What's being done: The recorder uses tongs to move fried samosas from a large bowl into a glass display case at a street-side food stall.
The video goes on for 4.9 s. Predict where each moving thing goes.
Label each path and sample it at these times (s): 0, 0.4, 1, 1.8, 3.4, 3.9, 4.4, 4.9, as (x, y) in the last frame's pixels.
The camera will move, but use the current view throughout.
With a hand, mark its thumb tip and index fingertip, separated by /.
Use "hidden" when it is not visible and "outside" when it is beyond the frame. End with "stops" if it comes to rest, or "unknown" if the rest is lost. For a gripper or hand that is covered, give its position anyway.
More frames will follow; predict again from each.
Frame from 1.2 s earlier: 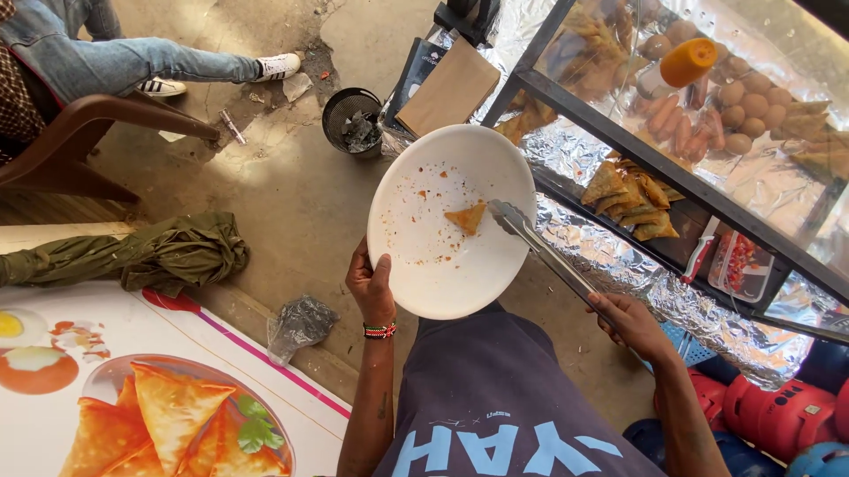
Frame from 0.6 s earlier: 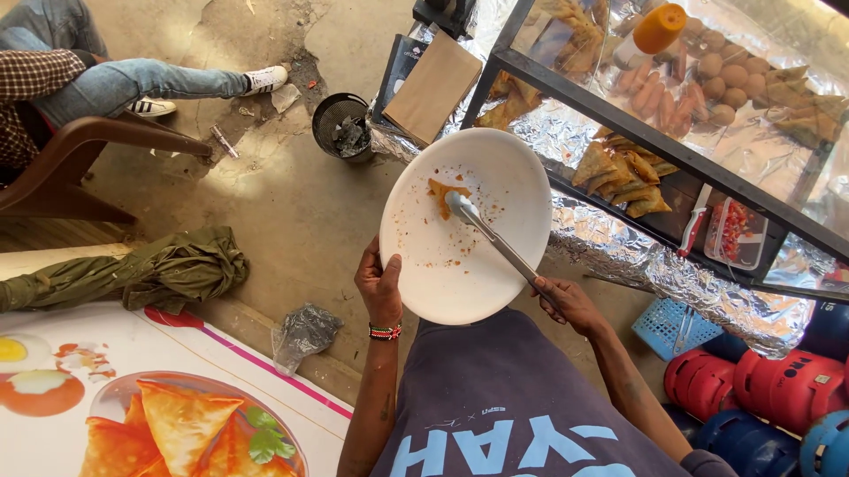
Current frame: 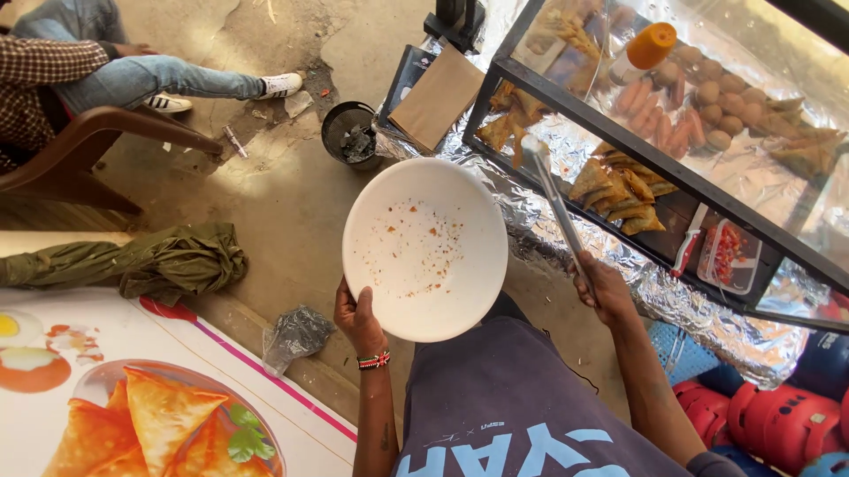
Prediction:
large white bowl: (424, 249) (414, 332) (424, 330) (336, 389) hidden hidden (232, 314) (167, 254)
metal tongs: (560, 212) (560, 217) (440, 319) (361, 394) hidden hidden (251, 347) (171, 275)
blue door with purple breakfast poster: hidden outside outside outside (141, 419) stops
green colander of fried samosas: hidden hidden hidden outside (230, 223) (252, 210) (104, 242) outside
wire skimmer with light blue handle: hidden hidden hidden hidden (208, 233) (233, 206) (103, 225) outside
left hand: (367, 291)/(356, 274) (414, 412)/(391, 409) (366, 411)/(343, 398) outside (208, 255)/(216, 262) (220, 249)/(227, 247) (74, 290)/(80, 291) outside
right hand: (586, 254)/(571, 273) (600, 273)/(586, 286) (473, 284)/(488, 289) (387, 362)/(407, 368) unknown

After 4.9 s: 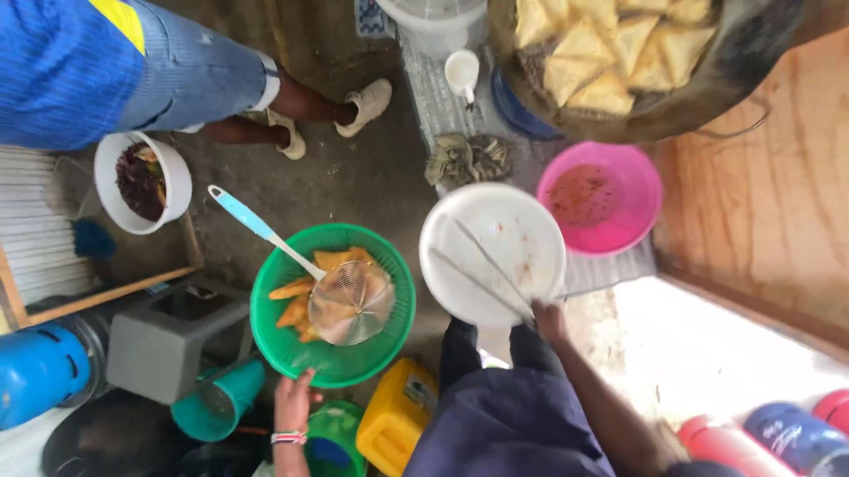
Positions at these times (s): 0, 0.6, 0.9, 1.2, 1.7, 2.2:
large white bowl: (492, 254) (503, 227) stops
metal tongs: (491, 278) (547, 266) (507, 267) (469, 186) (489, 205) (499, 167)
green colander of fried samosas: (333, 305) (427, 271) (442, 269) (451, 282) (454, 281) (458, 263)
wire skimmer with light blue handle: (316, 272) (416, 242) (468, 223) (490, 231) (518, 221) (533, 202)
left hand: (309, 369)/(310, 361) (396, 328)/(395, 327) (402, 323)/(403, 324) (410, 330)/(412, 328) (413, 319)/(415, 317) (424, 308)/(424, 307)
right hand: (533, 299)/(534, 310) (582, 306)/(573, 314) (557, 296)/(552, 289) (510, 223)/(504, 222) (507, 201)/(504, 199) (538, 179)/(542, 179)

